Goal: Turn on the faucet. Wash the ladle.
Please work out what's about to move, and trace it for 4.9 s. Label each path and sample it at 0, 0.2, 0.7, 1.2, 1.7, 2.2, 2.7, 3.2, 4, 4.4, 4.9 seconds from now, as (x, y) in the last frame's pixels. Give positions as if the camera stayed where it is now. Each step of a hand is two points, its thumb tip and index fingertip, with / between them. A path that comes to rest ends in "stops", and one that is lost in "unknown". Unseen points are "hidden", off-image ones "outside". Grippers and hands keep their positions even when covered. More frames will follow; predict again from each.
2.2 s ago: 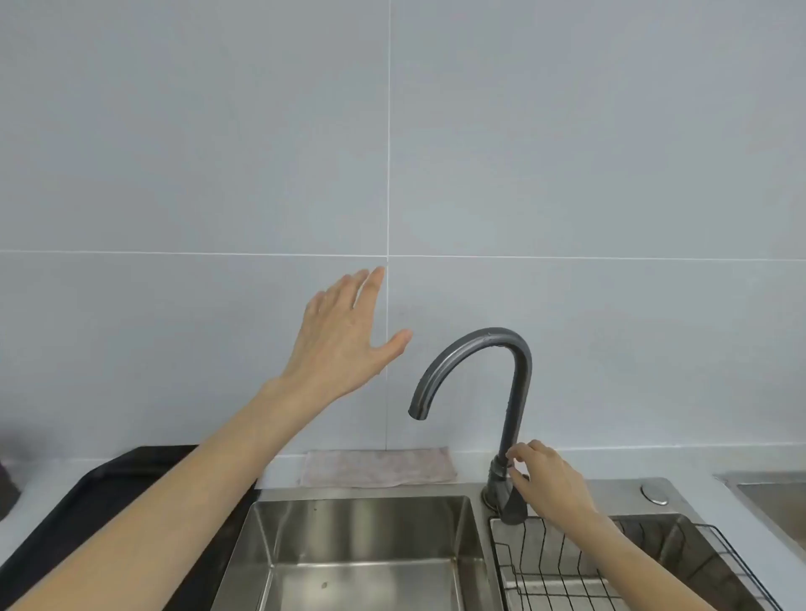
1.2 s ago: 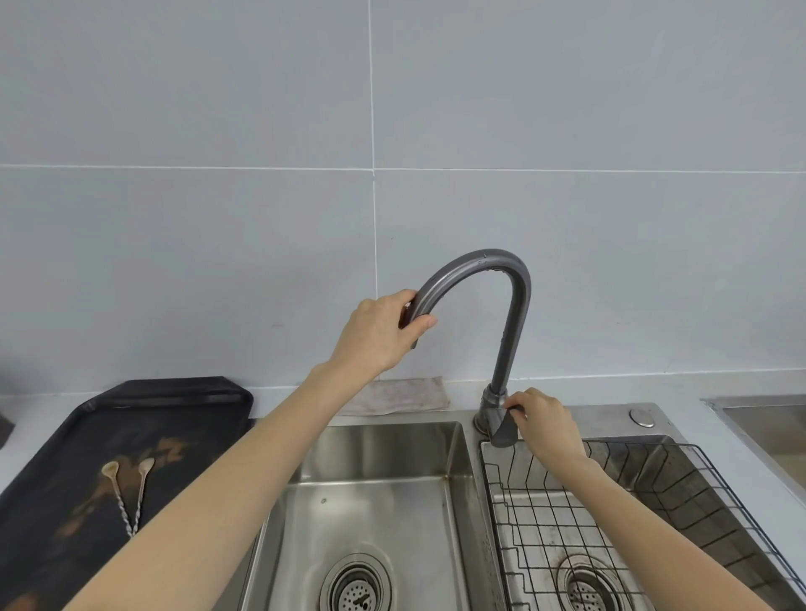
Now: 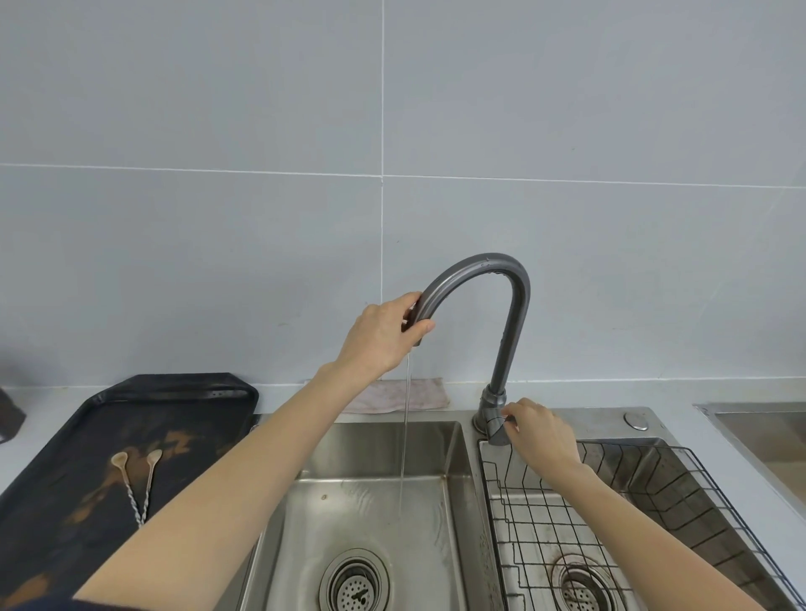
twisted metal bar spoon with fork end: (136, 511) (136, 511) (136, 511) (136, 511) (136, 511) (127, 515) (137, 495) (280, 481) (409, 459) (412, 452) (415, 449)
left hand: (432, 314)/(429, 297) (418, 327)/(406, 287) (362, 404)/(335, 359) (214, 483)/(202, 446) (137, 523)/(134, 523) (152, 522)/(135, 546) (154, 503)/(155, 510) (290, 502)/(290, 508) (412, 438)/(412, 441) (416, 395)/(422, 404) (415, 372)/(422, 377)
right hand: (510, 411)/(503, 405) (491, 425)/(487, 393) (430, 462)/(429, 426) (298, 507)/(303, 486) (179, 537)/(189, 529) (152, 553)/(169, 537) (156, 549)/(168, 540) (298, 550)/(305, 547) (420, 520)/(414, 518) (414, 508)/(411, 508) (413, 507)/(417, 508)

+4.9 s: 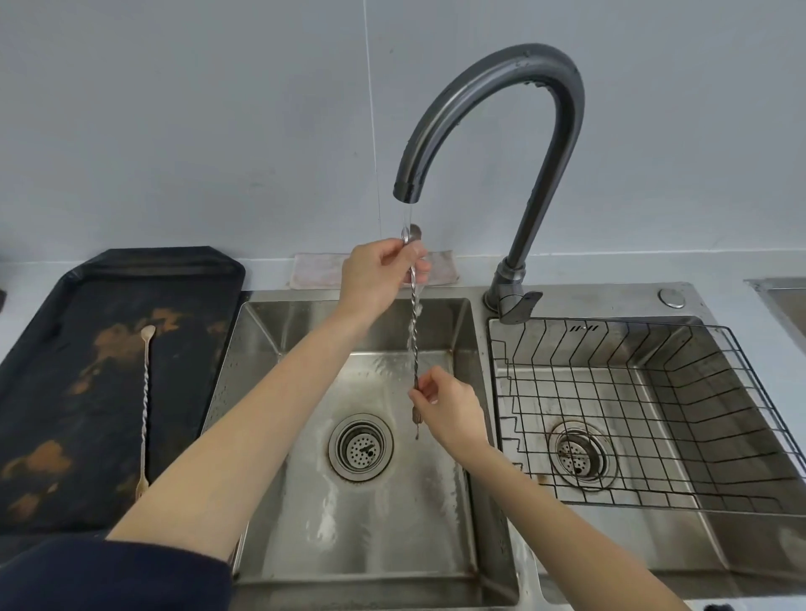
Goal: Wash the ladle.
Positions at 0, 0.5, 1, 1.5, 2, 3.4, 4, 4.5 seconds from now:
twisted metal bar spoon with fork end: (414, 331) (400, 334) (349, 314) (337, 313) (338, 313) (413, 302) (406, 289) (393, 344)
left hand: (414, 243)/(423, 249) (372, 249)/(377, 252) (300, 339)/(307, 337) (276, 339)/(276, 336) (307, 360)/(310, 361) (419, 283)/(424, 307) (413, 307)/(429, 317) (399, 355)/(401, 356)
right hand: (412, 387)/(417, 387) (419, 396)/(409, 359) (421, 276)/(393, 279) (394, 286)/(382, 279) (382, 257)/(383, 252) (401, 239)/(394, 250) (403, 227)/(401, 230) (396, 318)/(392, 314)

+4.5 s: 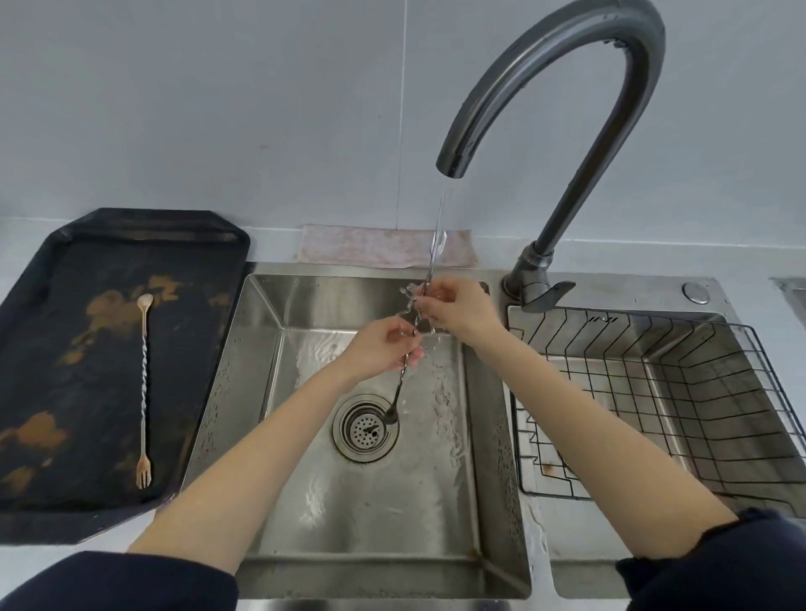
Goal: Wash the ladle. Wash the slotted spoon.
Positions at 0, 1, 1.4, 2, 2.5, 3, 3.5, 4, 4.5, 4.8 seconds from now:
twisted metal bar spoon with fork end: (414, 330) (397, 455) (394, 454) (383, 459) stops
twisted metal bar spoon with fork end: (144, 387) (144, 387) (144, 387) (144, 387) (142, 390) (153, 375) (223, 351) (385, 361) (412, 341) (414, 336)
left hand: (417, 340)/(421, 342) (361, 461)/(374, 450) (360, 450)/(370, 435) (215, 388)/(226, 369) (140, 384)/(126, 389) (153, 378)/(155, 396) (223, 343)/(233, 346) (377, 370)/(391, 373) (406, 360)/(423, 367) (414, 356)/(428, 364)
right hand: (416, 301)/(412, 297) (421, 449)/(415, 445) (421, 457)/(407, 455) (260, 406)/(255, 401) (129, 430)/(154, 419) (143, 414)/(159, 404) (258, 340)/(246, 363) (412, 275)/(400, 271) (427, 246)/(439, 243) (439, 217)/(425, 214)

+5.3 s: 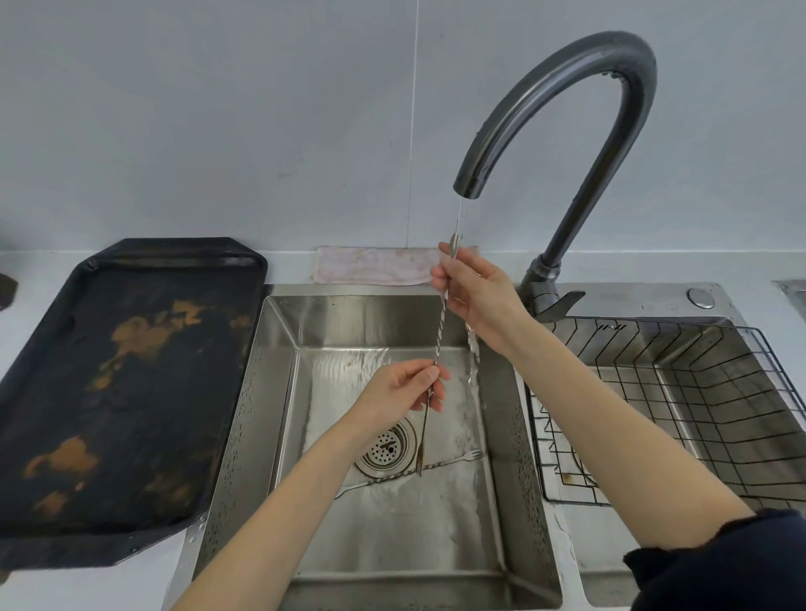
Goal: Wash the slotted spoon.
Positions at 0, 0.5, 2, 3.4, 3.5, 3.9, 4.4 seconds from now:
twisted metal bar spoon with fork end: (437, 353) (436, 364) (455, 337) (451, 346) (450, 345) (452, 332) (465, 334)
left hand: (436, 368)/(454, 380) (437, 380)/(457, 391) (466, 290)/(473, 300) (455, 245)/(460, 253) (459, 263)/(464, 267) (459, 272)/(465, 272) (472, 247)/(484, 264)
right hand: (443, 253)/(438, 243) (437, 252)/(429, 241) (447, 411)/(440, 414) (442, 413)/(449, 436) (439, 411)/(447, 435) (445, 399)/(450, 417) (443, 411)/(454, 426)

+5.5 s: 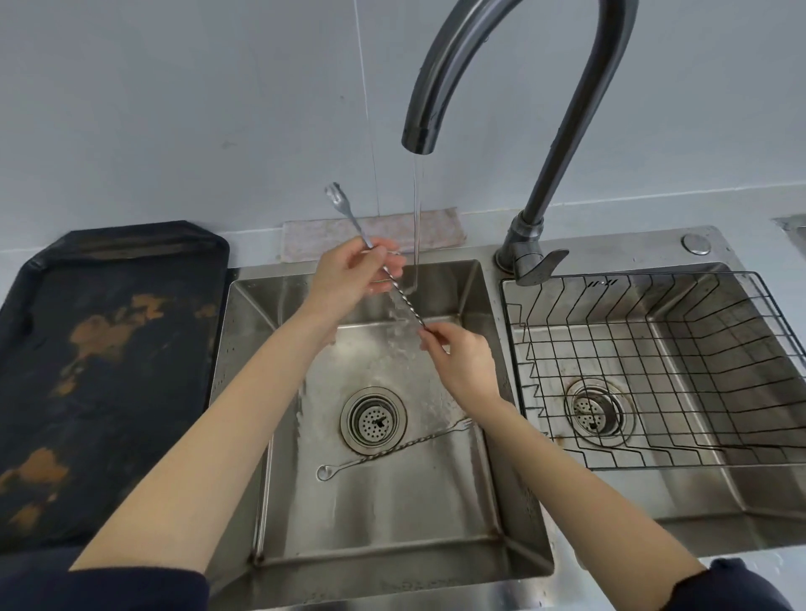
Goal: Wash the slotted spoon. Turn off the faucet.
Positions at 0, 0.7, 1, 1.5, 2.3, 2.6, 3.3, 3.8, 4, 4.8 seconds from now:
twisted metal bar spoon with fork end: (393, 281) (371, 403) (370, 439) (373, 452) stops
left hand: (380, 247)/(397, 245) (311, 388)/(318, 387) (312, 434)/(308, 425) (305, 454)/(299, 446) (338, 326)/(323, 306) (404, 163)/(371, 102) outside outside outside outside
right hand: (422, 328)/(420, 334) (433, 418)/(431, 416) (436, 444)/(435, 442) (442, 442)/(440, 441) (453, 389)/(442, 367) (513, 318)/(499, 306) (565, 243)/(557, 243) (561, 243)/(555, 245) (561, 243)/(555, 245) (561, 226)/(553, 229)

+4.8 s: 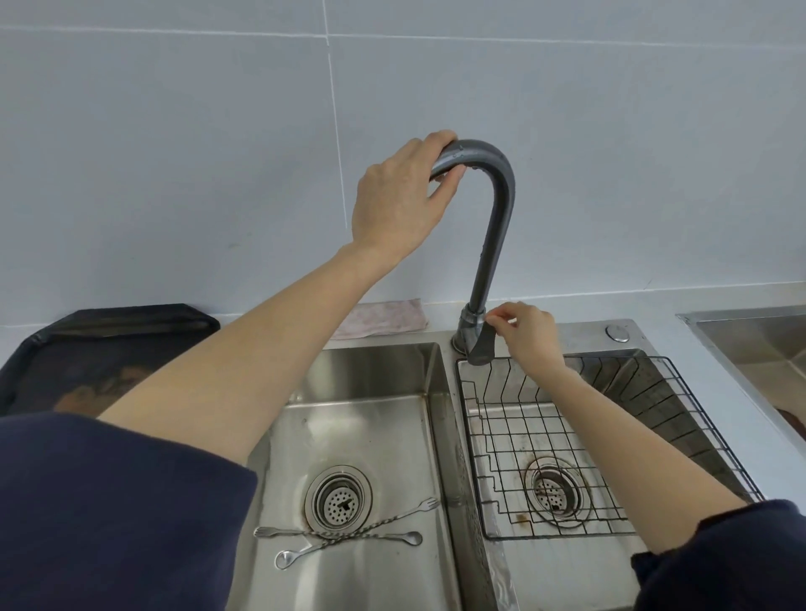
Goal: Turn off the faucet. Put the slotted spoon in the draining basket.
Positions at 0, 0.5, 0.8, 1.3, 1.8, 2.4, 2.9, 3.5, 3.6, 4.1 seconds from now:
twisted metal bar spoon with fork end: (338, 535) (338, 535) (338, 535) (338, 535) (336, 530) (338, 528) (343, 482) (482, 456) (522, 459) (597, 439)
left hand: (456, 154)/(448, 124) (388, 252)/(377, 197) (345, 362)/(340, 322) (336, 480)/(333, 459) (312, 539)/(321, 521) (307, 517)/(316, 506) (305, 465)/(313, 457) (435, 439)/(440, 434) (465, 439)/(469, 433) (539, 425)/(536, 425)
right hand: (492, 313)/(488, 316) (439, 344)/(433, 314) (405, 413)/(401, 379) (391, 481)/(383, 463) (387, 531)/(382, 525) (382, 515)/(377, 514) (394, 476)/(390, 469) (557, 454)/(549, 450) (590, 453)/(583, 450) (652, 430)/(645, 429)

